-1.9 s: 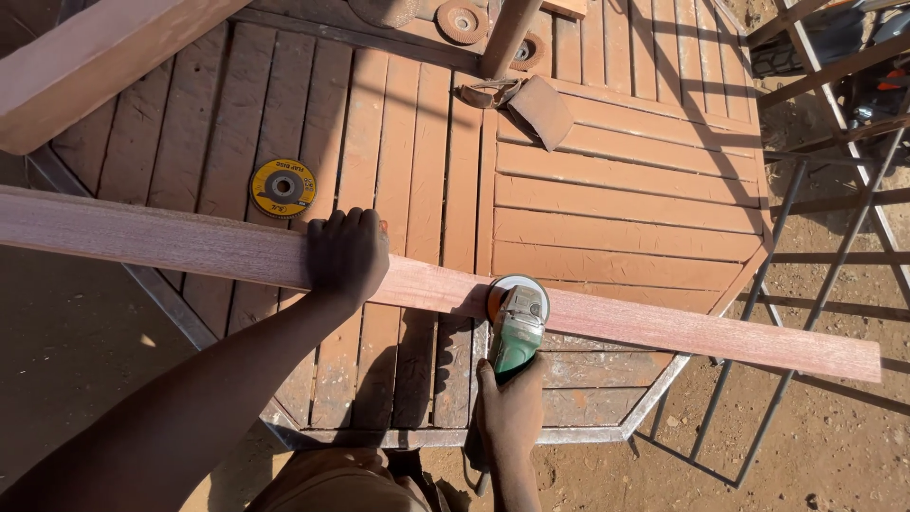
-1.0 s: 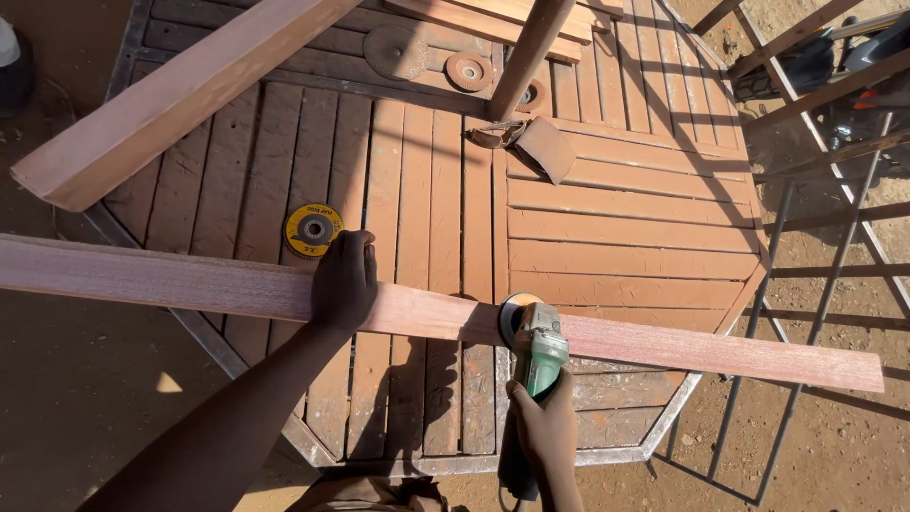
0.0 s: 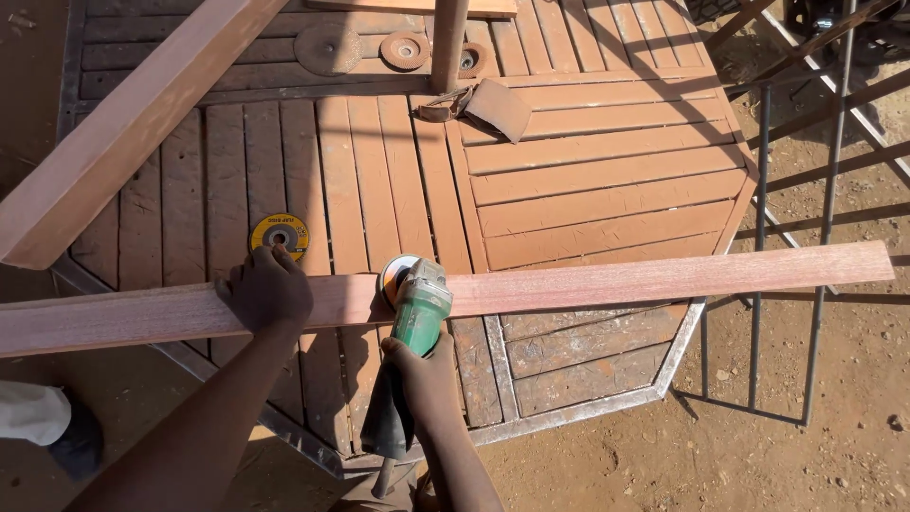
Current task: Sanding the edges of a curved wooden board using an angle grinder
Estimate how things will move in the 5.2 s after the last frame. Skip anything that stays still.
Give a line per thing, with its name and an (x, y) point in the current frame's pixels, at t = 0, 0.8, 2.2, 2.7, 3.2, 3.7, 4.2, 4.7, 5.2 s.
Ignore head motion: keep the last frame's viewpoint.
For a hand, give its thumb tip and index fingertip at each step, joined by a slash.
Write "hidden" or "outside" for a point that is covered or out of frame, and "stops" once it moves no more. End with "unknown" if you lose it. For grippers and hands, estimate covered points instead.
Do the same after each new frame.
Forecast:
green angle grinder: (412, 336) (397, 398) (542, 334) (708, 325) (654, 339) (635, 347) (760, 334) (684, 325) (818, 357)
long curved wooden board: (334, 300) (316, 297) (366, 302) (377, 295) (392, 293) (391, 294) (386, 292) (386, 296) (437, 294)
left hand: (277, 249)/(274, 262) (275, 244)/(274, 262) (389, 296)/(370, 275) (521, 316)/(507, 270) (535, 306)/(514, 268) (537, 308)/(514, 269) (538, 310)/(515, 271) (538, 307)/(515, 273) (634, 265)/(610, 261)
right hand: (389, 344)/(412, 333) (383, 437)/(400, 395) (524, 363)/(563, 333) (677, 336)/(727, 332) (633, 360)/(673, 341) (623, 375)/(656, 338) (727, 348)/(775, 346) (670, 352)/(708, 325) (793, 366)/(815, 361)

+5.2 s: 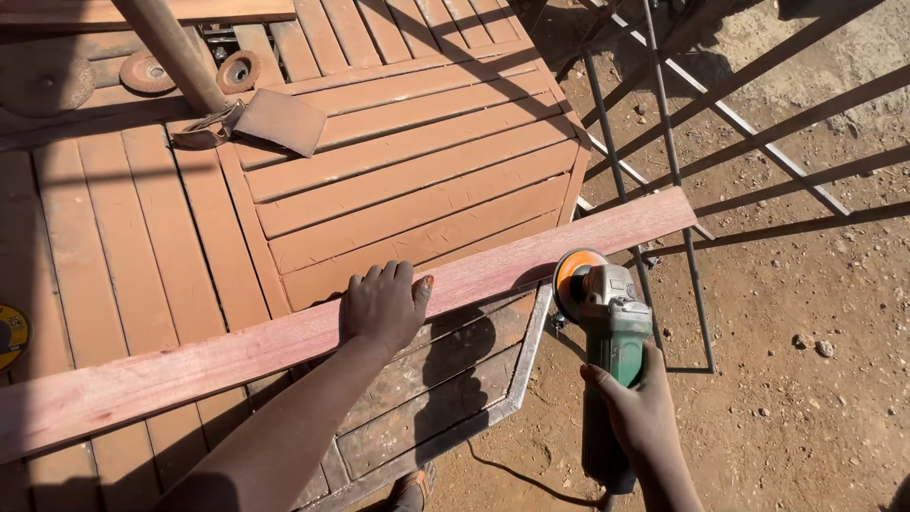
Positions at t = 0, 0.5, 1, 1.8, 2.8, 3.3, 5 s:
green angle grinder: (616, 350) (565, 334) (604, 326) (632, 331) (660, 285) (559, 310) hidden
long curved wooden board: (149, 384) (177, 372) (209, 360) (240, 353) (231, 355) (244, 351) (198, 365)
left hand: (429, 280)/(410, 279) (429, 273)/(421, 288) (440, 276)/(426, 287) (447, 280)/(426, 290) (443, 281)/(425, 291) (441, 278)/(424, 291) (475, 323)/(451, 276)
right hand: (588, 369)/(619, 352) (550, 365)/(578, 330) (591, 355)/(617, 323) (618, 357)/(647, 329) (641, 303)/(672, 285) (557, 344)/(573, 297) unknown

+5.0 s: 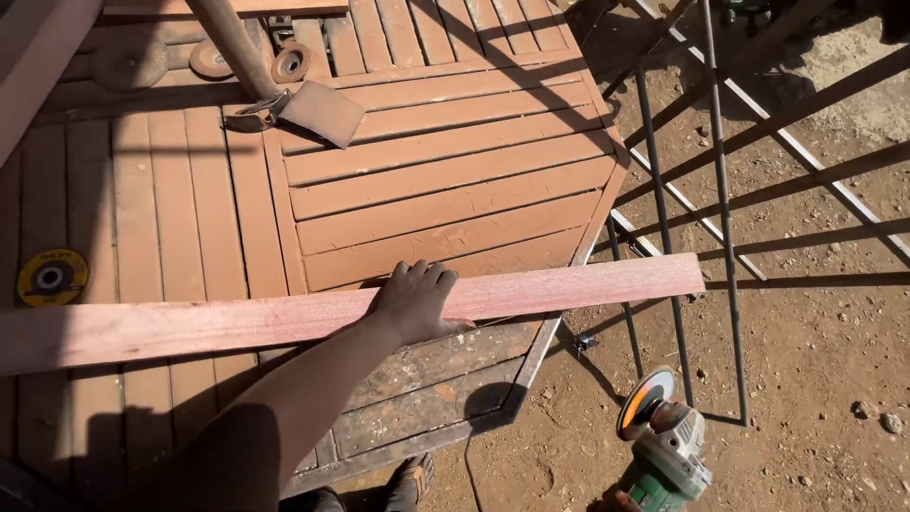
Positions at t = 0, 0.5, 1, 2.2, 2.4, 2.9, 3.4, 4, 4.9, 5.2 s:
green angle grinder: hidden hidden (378, 420) outside outside outside outside outside outside outside
long curved wooden board: (199, 327) (153, 335) (88, 337) (55, 438) (63, 453) (94, 442) (78, 459) (75, 457) (58, 429) (58, 438)
left hand: (467, 326)/(452, 277) (247, 341)/(219, 296) (15, 382)/outside outside outside outside outside outside outside outside

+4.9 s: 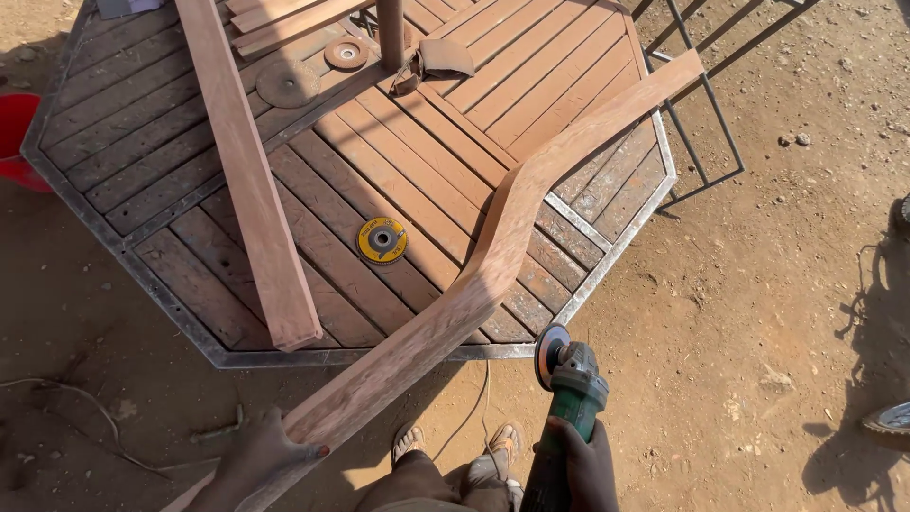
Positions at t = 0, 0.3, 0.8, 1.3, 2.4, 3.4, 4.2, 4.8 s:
green angle grinder: (572, 412) (575, 409) (579, 425) (535, 413) outside (329, 485) (543, 267) (544, 248)
long curved wooden board: (481, 289) (490, 288) (471, 291) (473, 299) (394, 342) (422, 313) (462, 287) (472, 278)
left hand: (330, 447)/(281, 429) (346, 474)/(291, 441) (320, 452)/(277, 421) (217, 475)/(195, 496) outside (141, 498)/(130, 504) (337, 392)/(299, 405) (353, 374)/(318, 394)
right hand: (553, 418)/(565, 421) (557, 420)/(568, 422) (563, 437)/(573, 438) (521, 435)/(533, 431) outside outside/(348, 491) (540, 296)/(562, 266) (545, 274)/(563, 251)

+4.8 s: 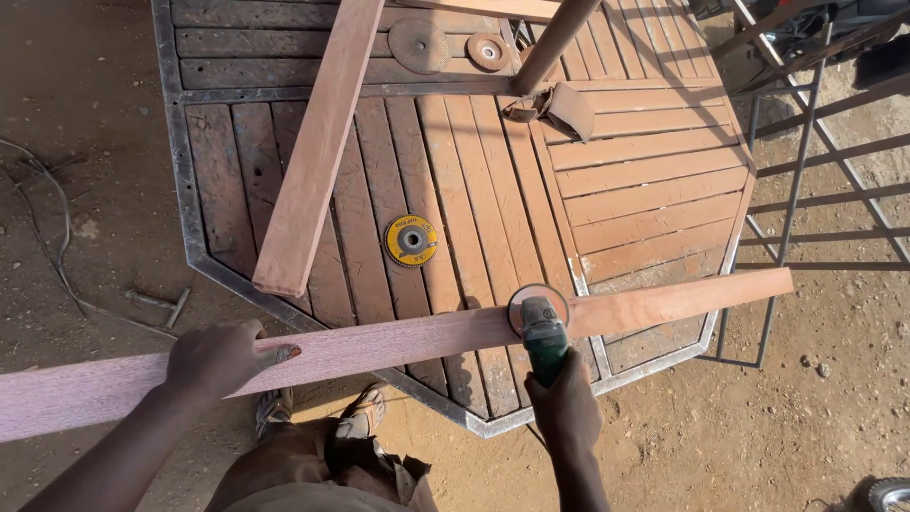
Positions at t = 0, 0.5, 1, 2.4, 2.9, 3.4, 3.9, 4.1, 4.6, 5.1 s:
green angle grinder: (546, 350) (528, 348) (607, 357) (554, 390) (530, 397) (429, 425) (416, 431) (428, 423) (463, 415) (496, 398)
left hand: (297, 354)/(254, 349) (301, 352)/(255, 354) (303, 348)/(258, 349) (347, 374)/(321, 331) (346, 374)/(323, 332) (291, 390)/(291, 319) (291, 390)/(280, 315) stops
right hand: (532, 376)/(561, 364) (515, 374)/(545, 356) (579, 369)/(620, 369) (539, 415)/(571, 396) (513, 423)/(543, 405) (421, 464)/(440, 435) (401, 470)/(423, 438) (414, 461)/(436, 436) (448, 445)/(469, 423) (478, 419)/(502, 408)

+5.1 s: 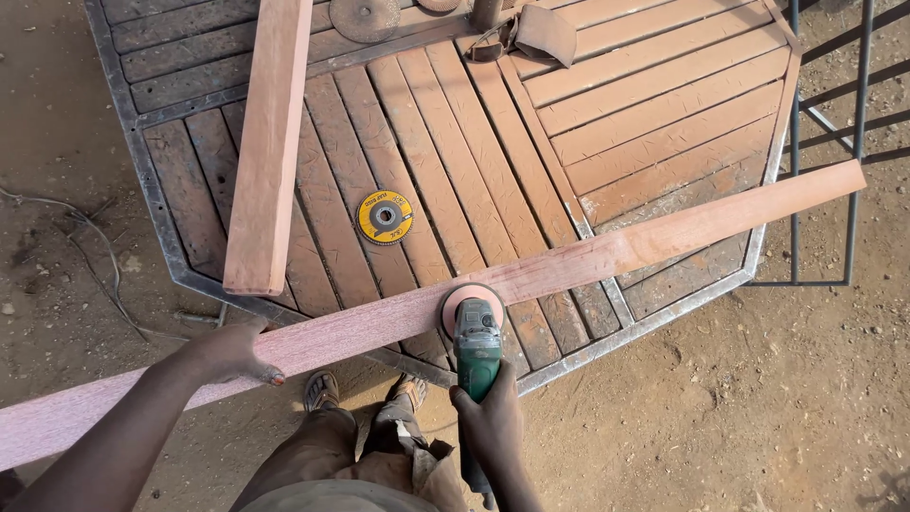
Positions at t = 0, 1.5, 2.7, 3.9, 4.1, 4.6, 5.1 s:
green angle grinder: (478, 367) (476, 330) (728, 320) (687, 269) (757, 259) (801, 239) outside
long curved wooden board: (462, 294) (445, 304) (500, 279) (493, 289) (501, 290) (542, 280) (585, 273)
left hand: (279, 382)/(261, 316) (303, 376)/(296, 324) (508, 312)/(489, 265) (545, 310)/(516, 257) (581, 296)/(529, 259) (660, 267)/(636, 214) (658, 271)/(637, 221)
right hand: (458, 392)/(488, 376) (454, 354)/(489, 335) (709, 330)/(734, 330) (681, 300)/(702, 269) (741, 276)/(761, 262) (800, 264)/(806, 243) outside

